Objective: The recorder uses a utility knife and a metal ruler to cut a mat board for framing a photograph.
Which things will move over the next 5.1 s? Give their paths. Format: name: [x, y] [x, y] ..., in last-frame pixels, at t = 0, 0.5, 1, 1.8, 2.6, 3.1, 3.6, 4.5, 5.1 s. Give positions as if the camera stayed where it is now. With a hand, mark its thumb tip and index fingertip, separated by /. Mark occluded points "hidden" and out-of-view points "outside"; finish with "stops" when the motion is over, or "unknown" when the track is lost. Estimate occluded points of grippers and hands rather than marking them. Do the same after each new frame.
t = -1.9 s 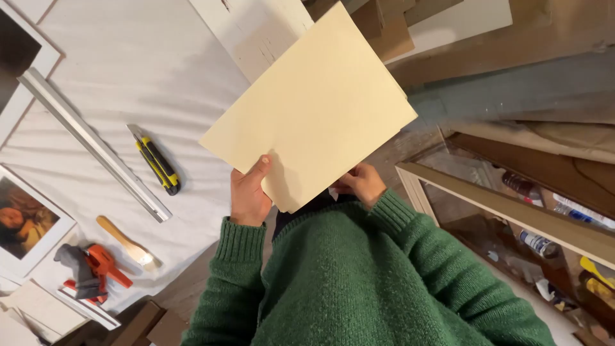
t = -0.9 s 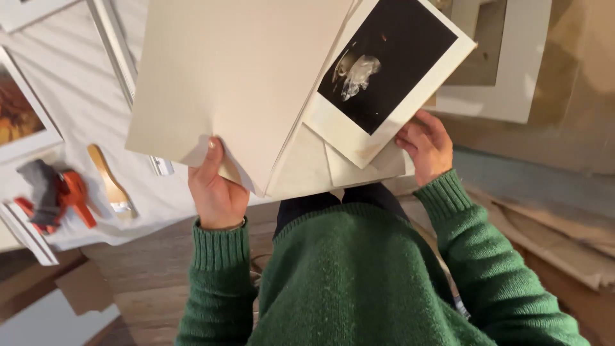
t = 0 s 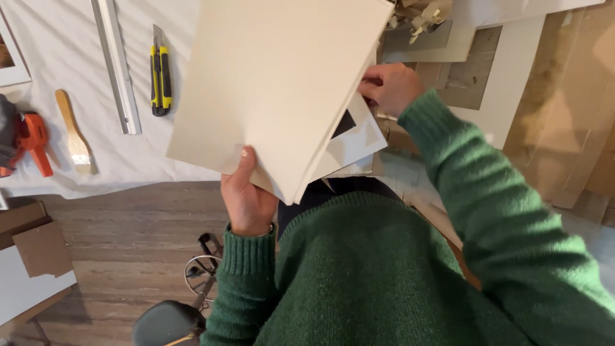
stack of cream paper sheets: [277, 85] [345, 56] [274, 107] [268, 88] [266, 91] [290, 112] [286, 123] outside [200, 107]
mounted dark photograph of a cup: [351, 125] [284, 64] stops
left hand: [242, 150]/[246, 136] [288, 116]/[291, 104] [186, 50]/[213, 4] [223, 35]/outside [216, 46]/[213, 2] [226, 103]/[213, 69] [216, 116]/[223, 105] outside [190, 111]/[197, 99]
right hand: [358, 90]/[352, 80] [353, 111]/[360, 91] [305, 96]/[297, 77] [305, 122]/[310, 114] [316, 121]/[327, 108] [338, 110]/[342, 93] [343, 120]/[338, 110] unknown

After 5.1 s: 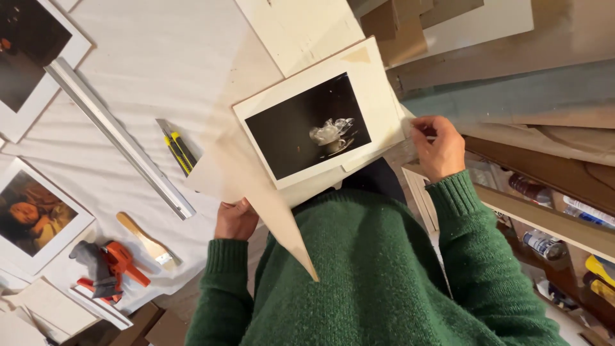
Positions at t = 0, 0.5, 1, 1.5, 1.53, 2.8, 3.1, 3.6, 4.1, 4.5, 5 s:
stack of cream paper sheets: [252, 192] [255, 185] [262, 191] [260, 195] [258, 199] [203, 225] [136, 305] outside outside [105, 338] [150, 300]
wooden-handled flat brush: [147, 241] [147, 241] [147, 241] [147, 241] [147, 241] [147, 241] [147, 241] [147, 241] [147, 241] [192, 280] [398, 342]
left hand: [245, 200]/[246, 187] [246, 195]/[246, 178] [253, 205]/[251, 187] [246, 205]/[242, 186] [245, 207]/[241, 188] [211, 219]/[208, 210] [168, 251]/[171, 242] [185, 319]/[186, 315] outside [144, 301]/[153, 301] [198, 262]/[216, 261]
right hand: [414, 131]/[417, 122] [398, 136]/[397, 127] [397, 133]/[395, 126] [389, 147]/[388, 137] [384, 156]/[381, 146] [332, 216]/[351, 213] [300, 227]/[313, 218] [259, 251]/[259, 245] [148, 245]/[149, 240] [257, 263]/[233, 250] [323, 266]/[329, 260]

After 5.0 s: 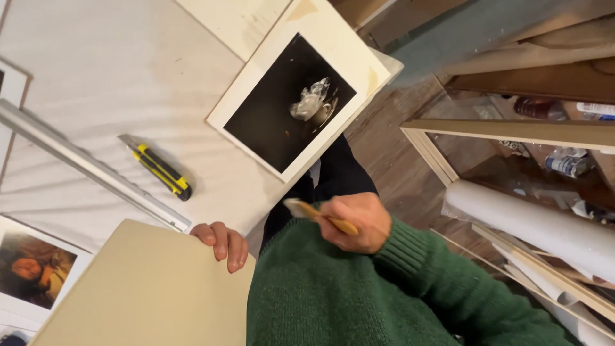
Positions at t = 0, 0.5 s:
stack of cream paper sheets: [149, 293] [165, 276]
wooden-handled flat brush: [319, 216] [376, 131]
left hand: [191, 250]/[206, 243] [204, 232]/[221, 228]
right hand: [317, 224]/[319, 215] [381, 155]/[383, 144]

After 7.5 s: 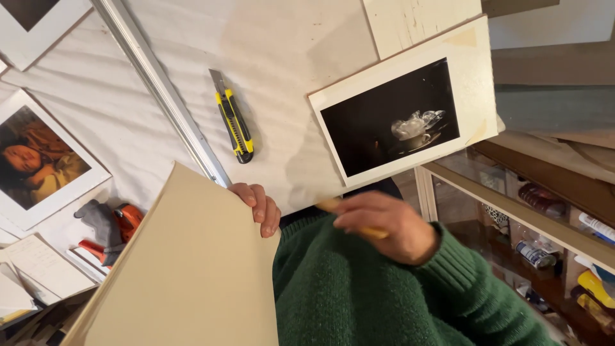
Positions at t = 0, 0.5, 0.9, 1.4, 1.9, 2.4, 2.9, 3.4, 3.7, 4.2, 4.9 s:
stack of cream paper sheets: hidden hidden hidden [153, 258] [315, 172] [368, 160] [351, 133] [347, 123] [347, 125] [339, 123] [337, 123]
wooden-handled flat brush: [346, 215] [430, 177] [366, 230] [254, 163] [262, 155] [271, 146] stops
right hand: [359, 219]/[349, 212] [411, 203]/[409, 196] [381, 228]/[377, 217] [238, 163]/[245, 152] [427, 180]/[373, 171] [435, 171]/[423, 164] [419, 174]/[411, 173] [418, 161]/[413, 162] [419, 159]/[414, 161] [440, 160]/[449, 158] [451, 156]/[471, 142]

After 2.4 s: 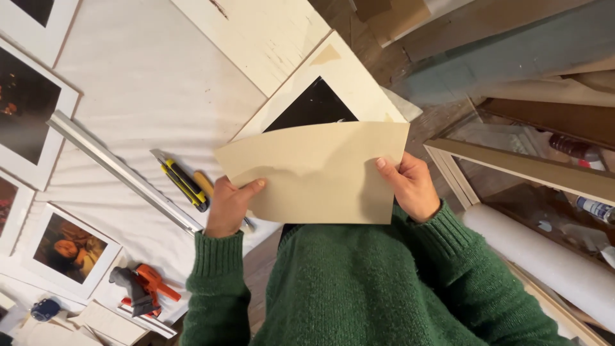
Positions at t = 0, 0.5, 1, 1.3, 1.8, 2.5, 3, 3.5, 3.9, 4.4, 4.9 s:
stack of cream paper sheets: [315, 173] [295, 155] [292, 146] [293, 147] [291, 147] [290, 147] [290, 146] stops
left hand: [263, 181]/[267, 173] [259, 189]/[251, 169] [259, 189]/[253, 175] stops
right hand: [380, 163]/[372, 158] [370, 169]/[367, 169] [372, 155]/[370, 157] [372, 153]/[371, 156] [388, 149]/[396, 144] [389, 144]/[396, 127] [386, 143]/[382, 133] [386, 136]/[383, 128] [386, 134]/[381, 127] [390, 131]/[378, 127] [392, 133]/[381, 129]

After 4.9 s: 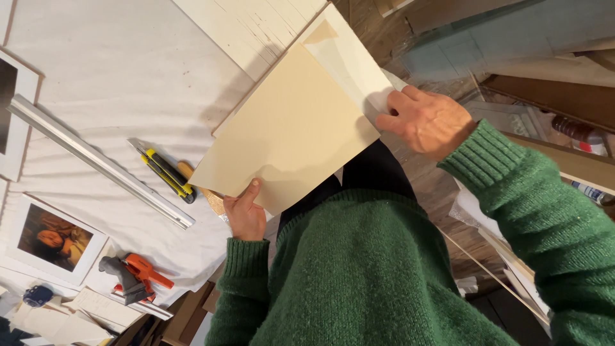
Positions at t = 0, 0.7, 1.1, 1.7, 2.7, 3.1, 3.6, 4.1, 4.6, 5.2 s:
right hand: [397, 123]/[385, 118] [442, 98]/[443, 89] [392, 121]/[398, 109] [437, 97]/[446, 88] [375, 139]/[377, 141] [377, 137]/[379, 139] stops

